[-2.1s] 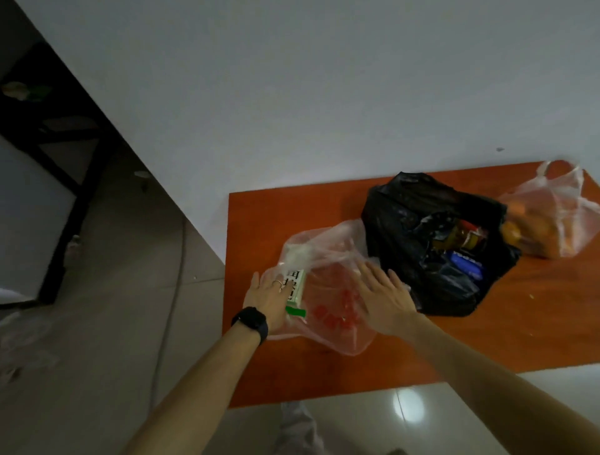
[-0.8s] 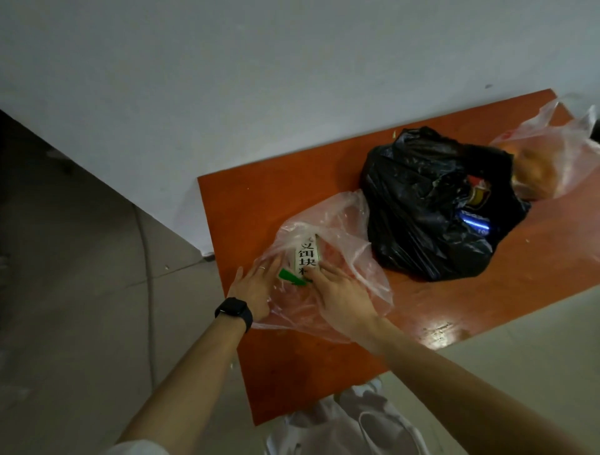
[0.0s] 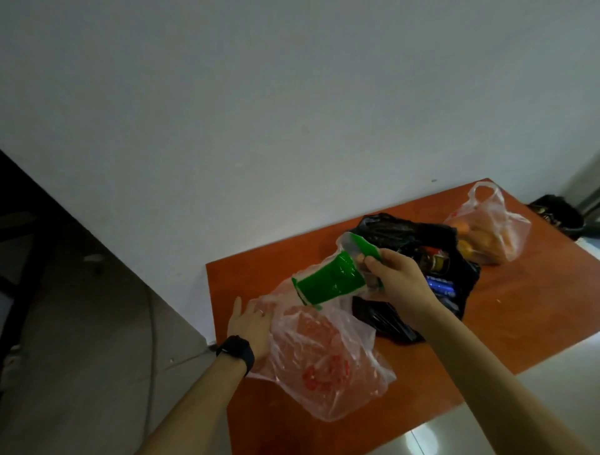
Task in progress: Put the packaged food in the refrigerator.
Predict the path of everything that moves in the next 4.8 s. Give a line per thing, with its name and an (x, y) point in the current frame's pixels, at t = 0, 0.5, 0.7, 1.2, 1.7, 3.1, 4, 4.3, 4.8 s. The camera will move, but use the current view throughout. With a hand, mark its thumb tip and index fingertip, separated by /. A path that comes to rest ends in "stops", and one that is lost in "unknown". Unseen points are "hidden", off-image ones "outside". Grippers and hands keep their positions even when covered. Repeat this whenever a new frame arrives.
green and white food packet: (336, 276) (393, 291) (432, 299) outside hidden hidden hidden hidden hidden
left hand: (266, 334)/(271, 302) (355, 286)/(342, 287) (414, 264)/(397, 289) outside unknown
right hand: (365, 259)/(358, 264) (443, 295)/(434, 289) (495, 314)/(479, 304) outside unknown

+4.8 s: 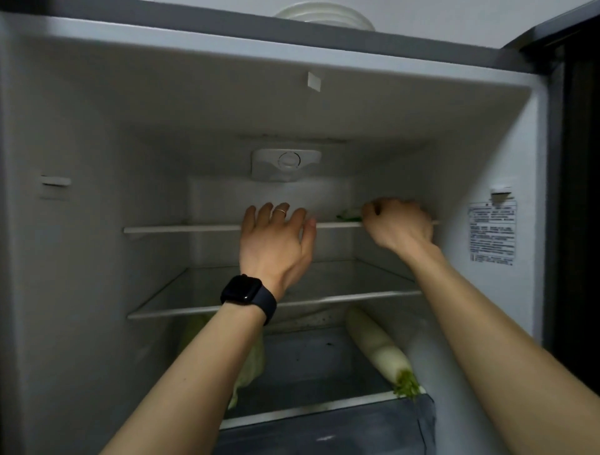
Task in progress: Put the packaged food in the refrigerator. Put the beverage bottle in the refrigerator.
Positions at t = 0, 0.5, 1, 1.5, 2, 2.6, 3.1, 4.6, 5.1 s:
green and white food packet: (361, 215) (363, 215) (400, 212) stops
left hand: (306, 221)/(298, 217) (310, 244)/(300, 212) (330, 417)/(303, 346) unknown
right hand: (371, 201)/(377, 211) (376, 210)/(377, 217) (431, 419)/(409, 382) unknown

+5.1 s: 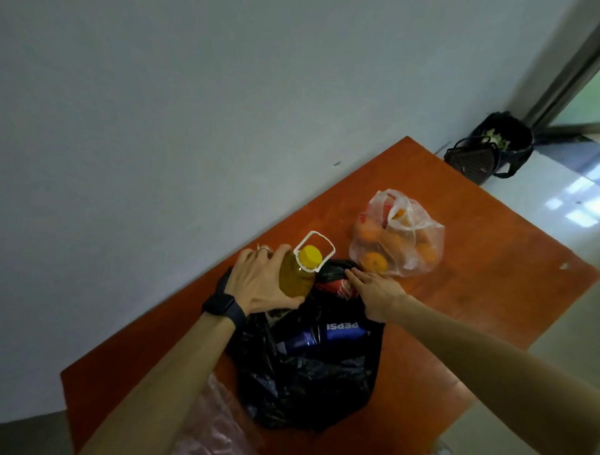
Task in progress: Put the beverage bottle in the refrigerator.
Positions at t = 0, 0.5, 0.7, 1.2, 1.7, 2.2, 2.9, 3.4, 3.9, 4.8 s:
orange juice bottle: (292, 278) (296, 266) (333, 250) outside hidden hidden hidden hidden hidden hidden
left hand: (306, 300)/(289, 246) (321, 249)/(276, 202) (346, 208)/(303, 174) outside unknown
right hand: (366, 307)/(347, 267) (341, 285)/(348, 246) (354, 319)/(388, 223) outside unknown

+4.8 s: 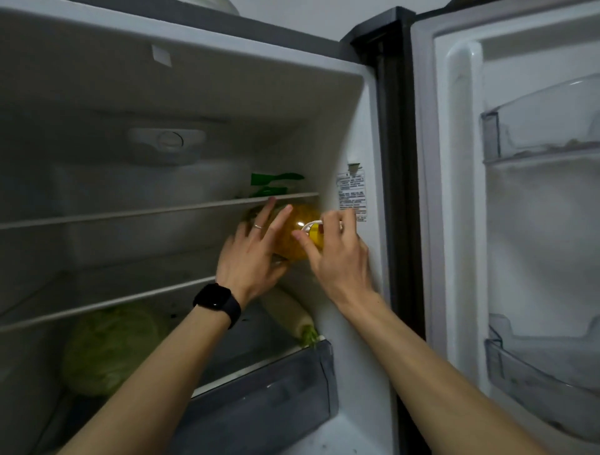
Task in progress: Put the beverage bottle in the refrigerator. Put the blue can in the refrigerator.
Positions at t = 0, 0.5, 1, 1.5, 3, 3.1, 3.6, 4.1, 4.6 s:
orange juice bottle: (289, 231) (277, 225) (267, 223) (264, 223) hidden hidden hidden hidden hidden
left hand: (292, 264)/(287, 206) (305, 220)/(281, 204) (292, 221)/(270, 209) (282, 224)/(279, 216) unknown
right hand: (297, 234)/(319, 223) (297, 255)/(295, 247) (292, 256)/(300, 230) (293, 254)/(294, 224) unknown

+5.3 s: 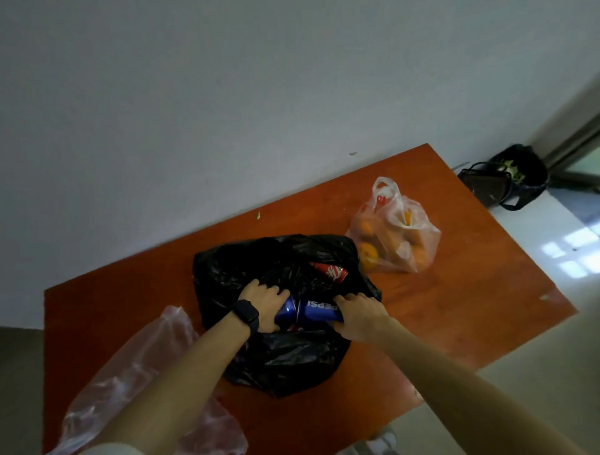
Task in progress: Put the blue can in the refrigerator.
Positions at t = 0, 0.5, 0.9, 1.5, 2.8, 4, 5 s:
blue Pepsi can: (283, 311) (279, 308) (298, 282) (576, 356) hidden hidden hidden
blue Pepsi can: (322, 311) (322, 316) (346, 300) outside hidden hidden hidden
left hand: (283, 324)/(286, 285) (279, 321)/(281, 286) (305, 302)/(297, 262) (588, 379)/(599, 314) unknown
right hand: (330, 322)/(337, 301) (329, 336)/(334, 302) (344, 333)/(356, 293) (573, 403)/outside unknown

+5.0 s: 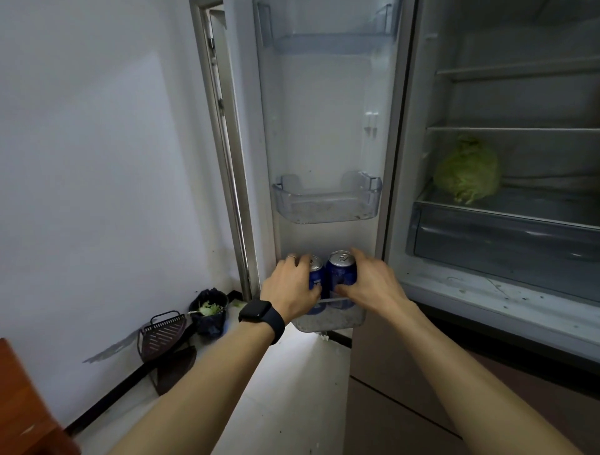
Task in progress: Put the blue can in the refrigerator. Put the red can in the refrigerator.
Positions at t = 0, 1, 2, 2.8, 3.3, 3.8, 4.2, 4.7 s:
left hand: (320, 282)/(311, 258) outside outside outside outside outside outside outside
right hand: (335, 290)/(349, 259) outside outside outside outside outside outside outside

